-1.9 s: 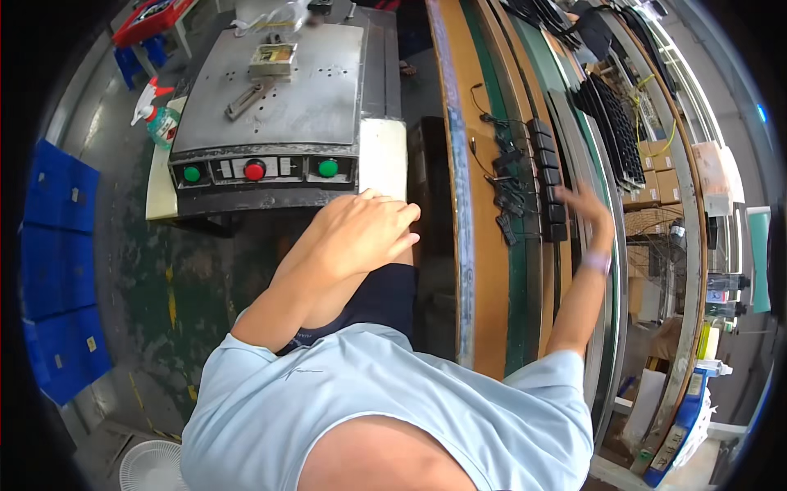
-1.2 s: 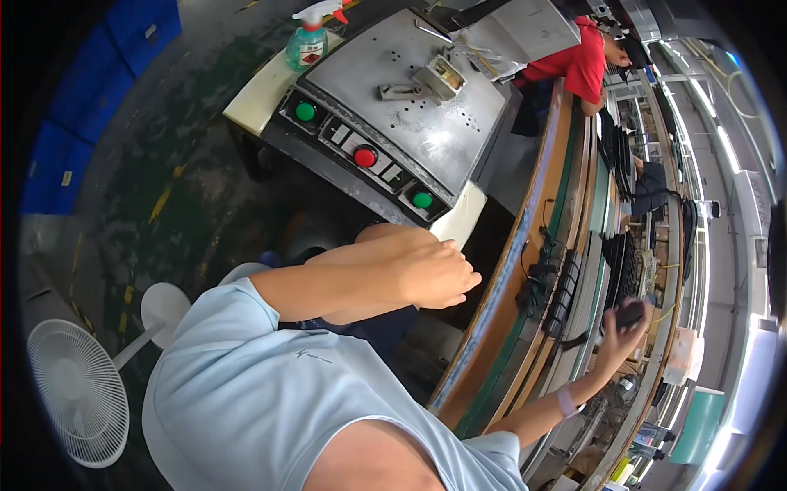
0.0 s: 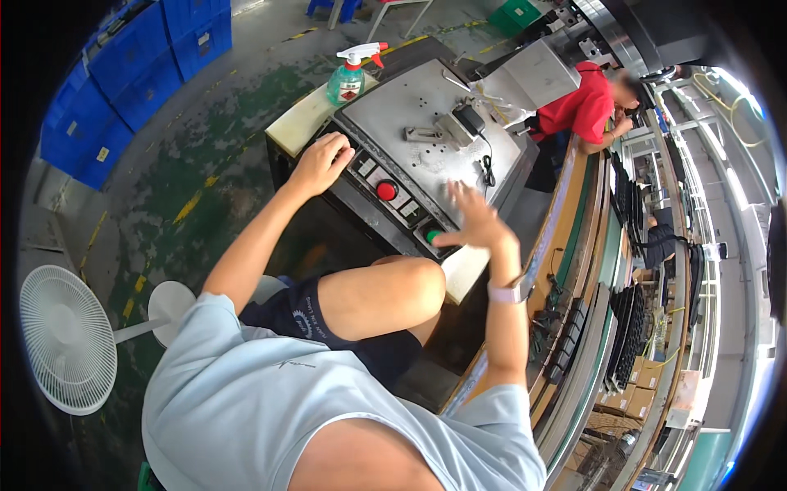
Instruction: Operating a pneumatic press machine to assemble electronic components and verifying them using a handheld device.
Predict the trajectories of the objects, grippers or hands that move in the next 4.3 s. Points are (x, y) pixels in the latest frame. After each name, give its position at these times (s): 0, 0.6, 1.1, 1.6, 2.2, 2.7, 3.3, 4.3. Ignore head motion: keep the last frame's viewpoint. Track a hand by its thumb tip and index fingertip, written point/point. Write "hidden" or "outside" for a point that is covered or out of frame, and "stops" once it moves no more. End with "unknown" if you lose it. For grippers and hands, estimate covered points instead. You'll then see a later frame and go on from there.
black power adapter with cable: (469, 119) hidden hidden (473, 116) (314, 170) (422, 164) (580, 429) (545, 482)
black power adapter with cable: (553, 374) (556, 370) (644, 372) (612, 231) (467, 115) hidden hidden (473, 119)
black power adapter with cable: (562, 360) (562, 360) (562, 360) (562, 360) (562, 360) (562, 360) (562, 360) (572, 223)
left hand: (348, 148)/(342, 152) (374, 277)/(355, 286) (396, 171)/(389, 170) (464, 119)/(478, 95) (327, 175)/(325, 149) (421, 184)/(433, 154) (435, 307)/(449, 291) (462, 119)/(478, 94)
right hand: (442, 242)/(452, 181) (546, 359)/(559, 371) (630, 367)/(658, 368) (600, 242)/(607, 229) (454, 141)/(468, 106) (420, 223)/(448, 178) (579, 417)/(582, 424) (554, 234)/(568, 219)

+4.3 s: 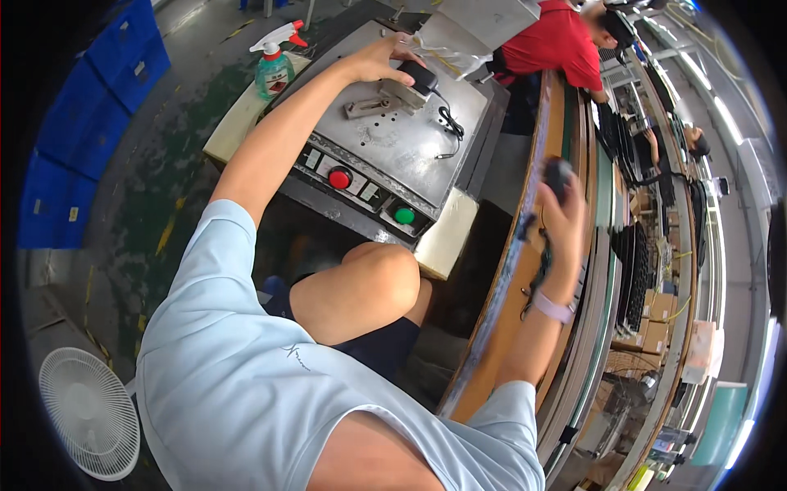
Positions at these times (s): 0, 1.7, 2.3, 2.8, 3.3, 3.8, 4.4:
black power adapter with cable: (417, 79) (598, 399) (570, 453) stops
black power adapter with cable: (557, 179) hidden (414, 77) (415, 73) (260, 172) (272, 147) (572, 219)
black power adapter with cable: (571, 303) (571, 303) (572, 295) (569, 174) (414, 76) (418, 77) hidden
left hand: (410, 79)/(424, 48) (424, 303)/(435, 273) (384, 129)/(382, 117) (400, 77)/(414, 41) (265, 163)/(270, 141) (284, 153)/(278, 132) (450, 263)/(471, 210)
right hand: (538, 191)/(552, 171) (593, 363)/(600, 367) (566, 286)/(576, 300) (558, 183)/(571, 167) (418, 88)/(420, 55) (423, 174)/(425, 108) (532, 229)/(542, 217)

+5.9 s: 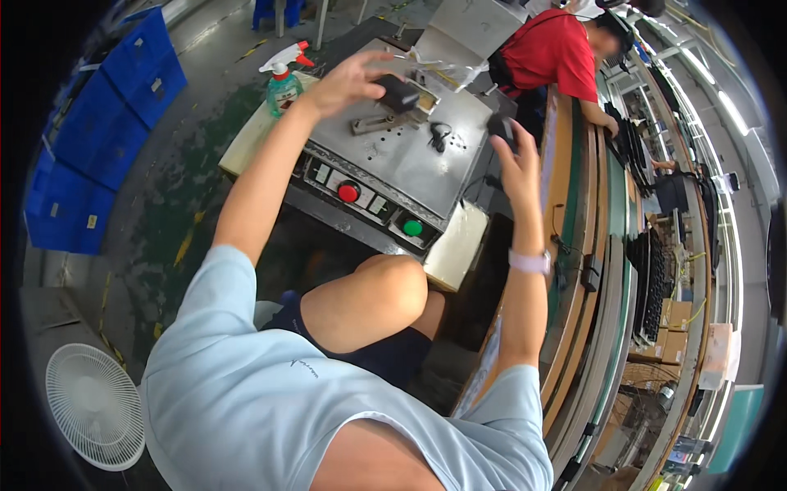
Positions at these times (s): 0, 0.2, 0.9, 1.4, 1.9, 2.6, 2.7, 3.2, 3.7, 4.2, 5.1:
black power adapter with cable: (396, 93) (292, 151) (283, 163) (324, 159) (638, 327) (592, 428) stops
black power adapter with cable: (502, 131) (420, 92) (412, 90) (418, 94) (418, 94) (418, 94) (419, 92) (289, 136) (283, 166) (285, 159) (302, 162)
black power adapter with cable: (590, 280) (590, 280) (590, 280) (590, 280) (590, 280) (629, 250) (637, 217) (415, 90) (415, 91) (421, 94) (421, 94)
left hand: (376, 93)/(391, 64) (272, 141)/(305, 110) (298, 169)/(289, 149) (339, 167)/(338, 137) (424, 311)/(440, 288) (391, 104)/(391, 85) (408, 92)/(415, 66) (272, 129)/(306, 98) (302, 169)/(297, 150) (300, 167)/(293, 145) (322, 160)/(314, 134)
right hand: (496, 143)/(508, 124) (426, 105)/(432, 81) (414, 112)/(412, 81) (396, 222)/(413, 165) (623, 320)/(633, 323) (611, 253)/(635, 244) (618, 224)/(639, 204) (428, 104)/(429, 79) (420, 104)/(414, 75) (412, 223)/(439, 164) (395, 217)/(412, 171)

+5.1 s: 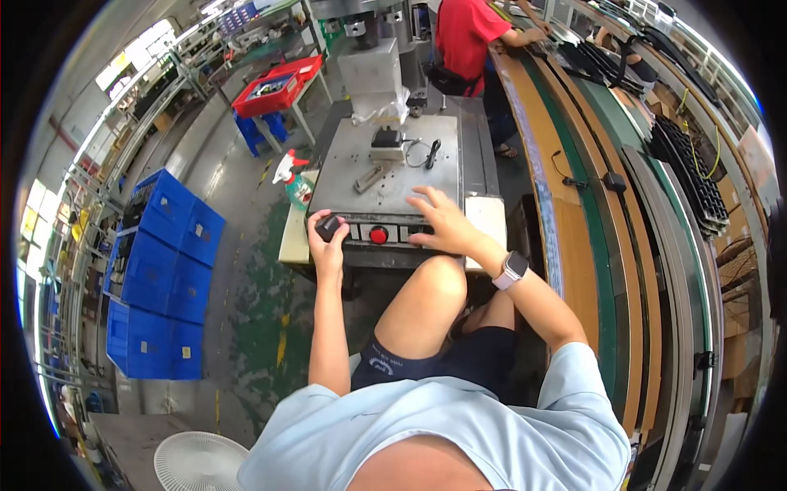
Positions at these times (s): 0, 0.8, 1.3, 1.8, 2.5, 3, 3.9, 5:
black power adapter with cable: (328, 227) (316, 235) (504, 144) (690, 294) (690, 294) (690, 294) hidden hidden
black power adapter with cable: (386, 139) (386, 139) (386, 139) (386, 139) (388, 139) (321, 237) (434, 164) hidden
black power adapter with cable: (614, 182) (614, 182) (614, 182) (614, 182) (559, 104) (385, 140) hidden (389, 139)
left hand: (344, 221)/(330, 207) (324, 238)/(310, 227) (449, 215)/(442, 182) (475, 286)/(478, 272) (387, 145)/(380, 119) (309, 240)/(318, 212) (442, 217)/(427, 175) (485, 297)/(489, 280)
right hand: (418, 236)/(409, 196) (440, 241)/(431, 198) (506, 174)/(508, 163) (679, 238)/(691, 239) (557, 120)/(556, 89) (392, 153)/(386, 129) (449, 185)/(451, 180) (487, 369)/(487, 351)

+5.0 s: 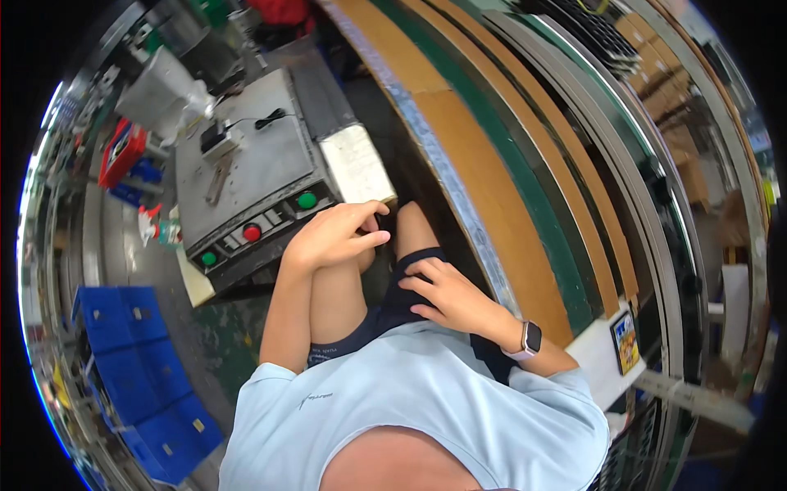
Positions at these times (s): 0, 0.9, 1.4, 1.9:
left hand: (374, 242)/(373, 220) (384, 221)/(380, 203) (378, 229)/(377, 214) (378, 231)/(375, 212)
right hand: (418, 314)/(408, 296) (439, 314)/(434, 299) stops

